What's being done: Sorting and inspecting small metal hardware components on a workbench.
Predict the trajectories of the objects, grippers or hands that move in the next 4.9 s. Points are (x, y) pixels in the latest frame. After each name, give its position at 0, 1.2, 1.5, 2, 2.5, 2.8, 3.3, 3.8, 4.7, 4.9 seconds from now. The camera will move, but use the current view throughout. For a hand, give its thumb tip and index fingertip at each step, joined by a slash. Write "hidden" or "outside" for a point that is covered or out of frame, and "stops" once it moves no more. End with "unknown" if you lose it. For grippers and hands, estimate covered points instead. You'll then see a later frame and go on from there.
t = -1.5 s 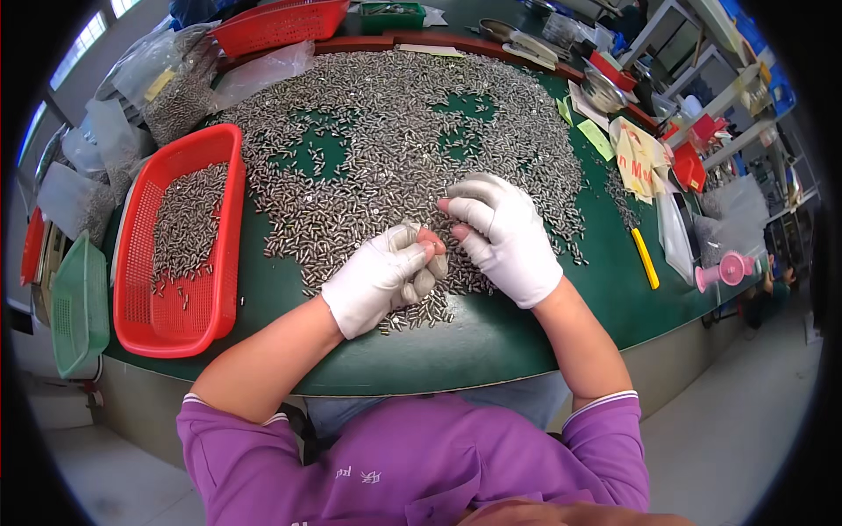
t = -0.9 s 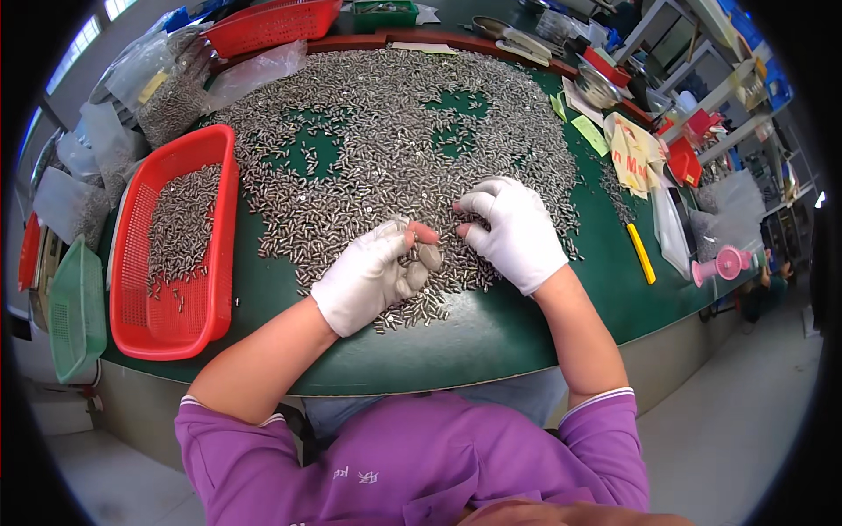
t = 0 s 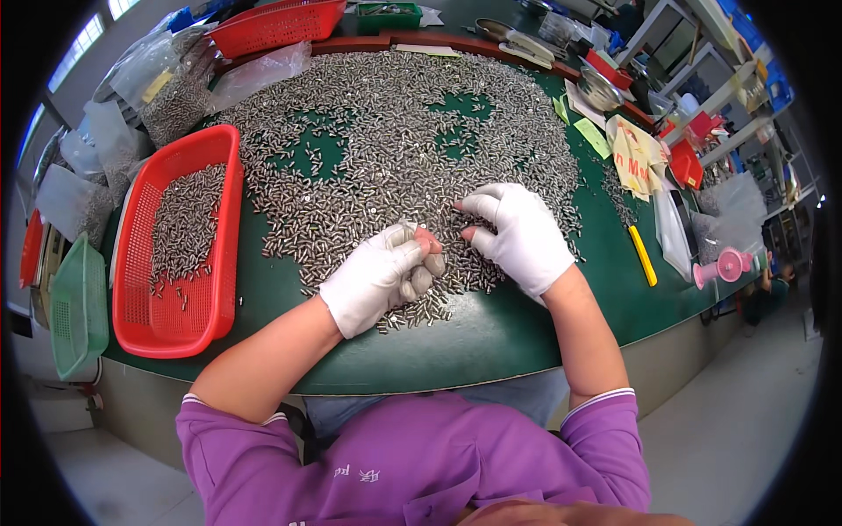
handful of small silver metal pins: (409, 274) (411, 266) (411, 264) (411, 265) (410, 266) (410, 266) hidden hidden (407, 262) (407, 255)
left hand: (429, 242)/(433, 245) (432, 250)/(439, 249) (422, 230)/(436, 243) (433, 236)/(437, 261) (432, 251)/(438, 250) (419, 235)/(430, 245) (428, 250)/(436, 239) (415, 235)/(421, 234) (409, 212)/(435, 234) (416, 216)/(432, 230)
right hand: (471, 233)/(465, 211) (439, 258)/(440, 240) (454, 234)/(451, 216) (437, 260)/(438, 243) (439, 254)/(436, 235) (469, 234)/(469, 216) (435, 237)/(429, 226) (426, 246)/(415, 229) (421, 256)/(425, 242) (453, 223)/(467, 209)

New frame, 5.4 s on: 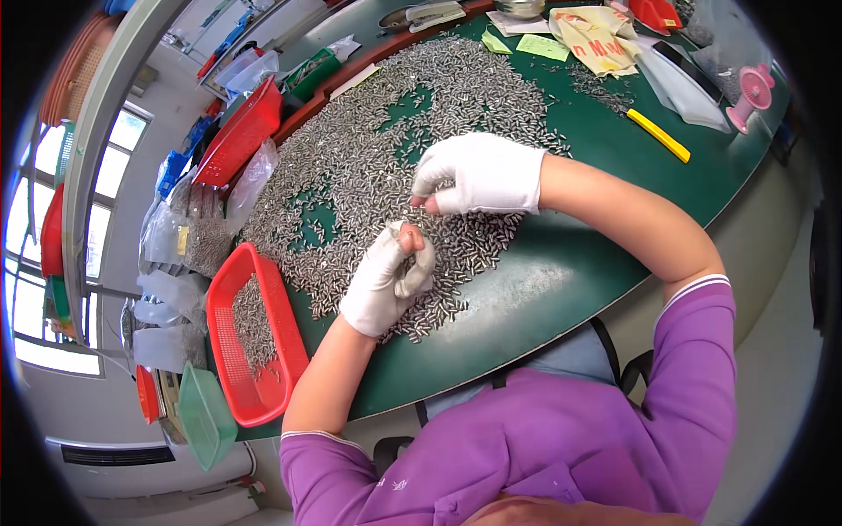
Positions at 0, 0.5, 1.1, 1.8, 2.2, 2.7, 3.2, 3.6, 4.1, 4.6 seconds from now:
handful of small silver metal pins: (405, 266) (407, 247) (405, 269) (406, 265) (410, 266) (410, 265) stops
left hand: (405, 228)/(418, 244) (408, 246)/(418, 235) (405, 241)/(415, 241) (401, 242)/(414, 239) (408, 244)/(417, 240) (409, 241)/(419, 238) (398, 237)/(422, 232) (376, 226)/(428, 227) (381, 229)/(438, 226) (374, 227)/(423, 219)
right hand: (434, 217)/(428, 201) (425, 209)/(428, 199) (435, 227)/(423, 217) (464, 217)/(459, 207) (442, 201)/(442, 198) (431, 221)/(419, 213) (435, 216)/(436, 207) (426, 216)/(423, 206) (429, 249)/(428, 240) (456, 123)/(449, 116)

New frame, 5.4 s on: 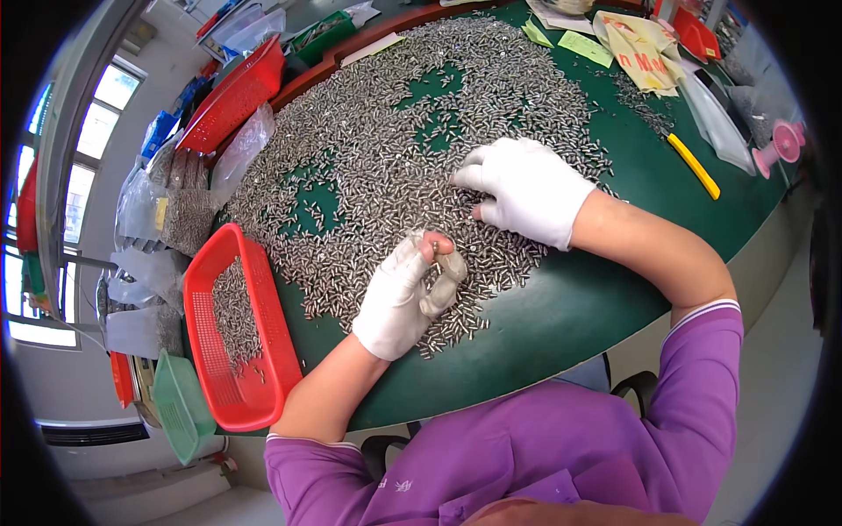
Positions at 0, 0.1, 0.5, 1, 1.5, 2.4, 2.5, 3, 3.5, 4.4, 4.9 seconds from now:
handful of small silver metal pins: (430, 274) (430, 273) (432, 275) (430, 272) (428, 270) (438, 278) (440, 278) (434, 279) (436, 282) (439, 287) (442, 286)
left hand: (425, 246)/(441, 247) (420, 243)/(443, 245) (422, 241)/(444, 237) (441, 249)/(453, 253) (414, 238)/(442, 245) (435, 239)/(455, 250) (436, 239)/(457, 251) (428, 245)/(451, 254) (463, 261)/(468, 248) (449, 251)/(461, 246) (466, 263)/(468, 254)
right hand: (478, 206)/(463, 184) (483, 206)/(471, 187) (456, 226)/(455, 211) (455, 260)/(447, 244) (477, 226)/(475, 212) (500, 207)/(502, 198) (500, 205)/(502, 196) (502, 209)/(503, 201) (474, 256)/(461, 249) (503, 210)/(496, 200) (476, 264)/(463, 254)

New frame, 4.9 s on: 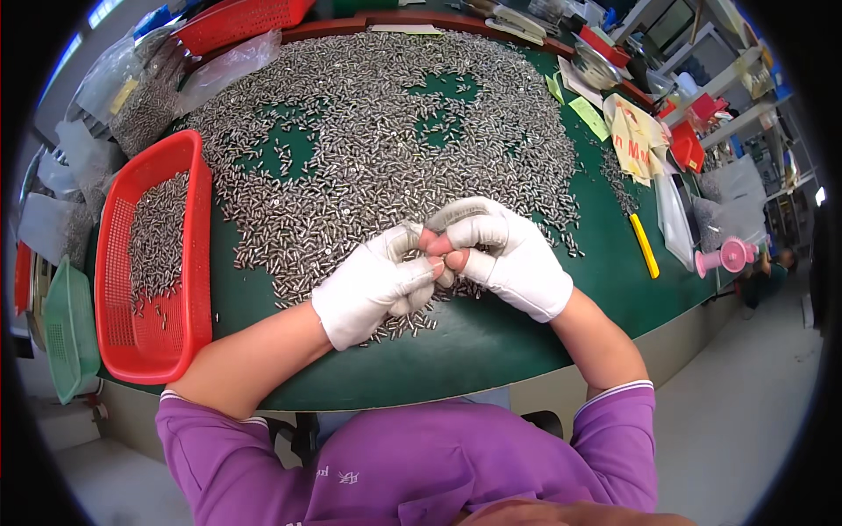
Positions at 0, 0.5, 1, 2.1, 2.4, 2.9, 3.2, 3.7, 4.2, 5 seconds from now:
left hand: (439, 259)/(438, 252) (432, 240)/(441, 249) (425, 233)/(430, 250) (445, 253)/(440, 258) (435, 241)/(438, 254) (423, 236)/(434, 247) (425, 239)/(436, 246) (435, 247)/(439, 254) (427, 236)/(438, 248) (428, 233)/(436, 248)
right hand: (447, 263)/(437, 250) (481, 219)/(478, 209) (467, 229)/(471, 218) (449, 262)/(447, 247) (468, 228)/(467, 209) (467, 227)/(468, 213) (459, 224)/(462, 215) (456, 239)/(454, 219) (464, 222)/(470, 214) (466, 228)/(465, 215)

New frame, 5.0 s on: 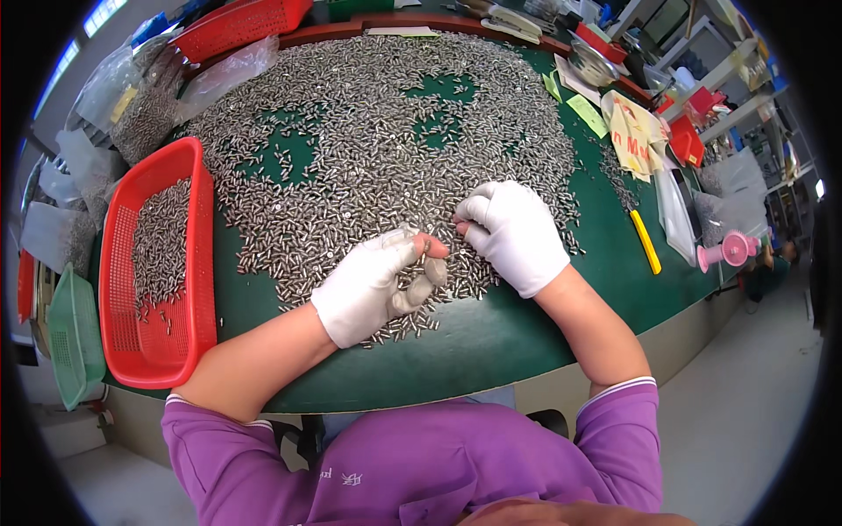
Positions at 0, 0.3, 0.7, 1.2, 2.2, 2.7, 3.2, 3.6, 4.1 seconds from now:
left hand: (428, 234)/(436, 249) (427, 235)/(438, 245) (433, 251)/(441, 246) (427, 236)/(433, 242) (435, 251)/(438, 247) (445, 256)/(440, 256) (430, 238)/(435, 249) (438, 254)/(438, 254) (432, 244)/(437, 254)
right hand: (466, 228)/(464, 215) (460, 230)/(460, 222) (450, 248)/(449, 233) (472, 229)/(471, 212) (463, 230)/(464, 220) (453, 258)/(450, 245) (472, 226)/(473, 216) (457, 248)/(459, 239) (469, 233)/(470, 222)

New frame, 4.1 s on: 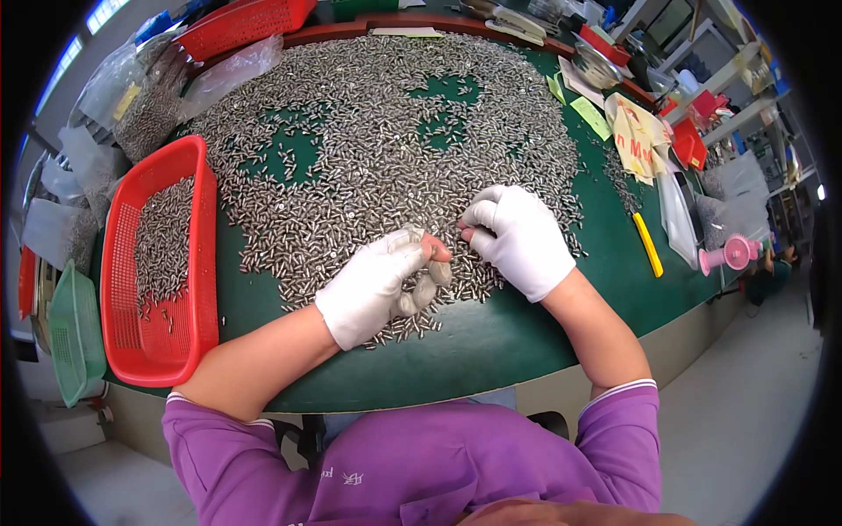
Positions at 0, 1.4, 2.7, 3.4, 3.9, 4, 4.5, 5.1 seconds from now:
left hand: (435, 245)/(440, 256) (433, 242)/(439, 250) (439, 258)/(444, 249) (432, 237)/(438, 244) (440, 259)/(444, 254) (440, 258)/(442, 255) (431, 244)/(440, 251) (421, 231)/(429, 246)
right hand: (472, 234)/(473, 224) (470, 234)/(471, 224) (462, 232)/(464, 220) (465, 233)/(466, 223) (453, 257)/(453, 241) (456, 249)/(451, 231) (464, 230)/(468, 225) (463, 226)/(466, 218)

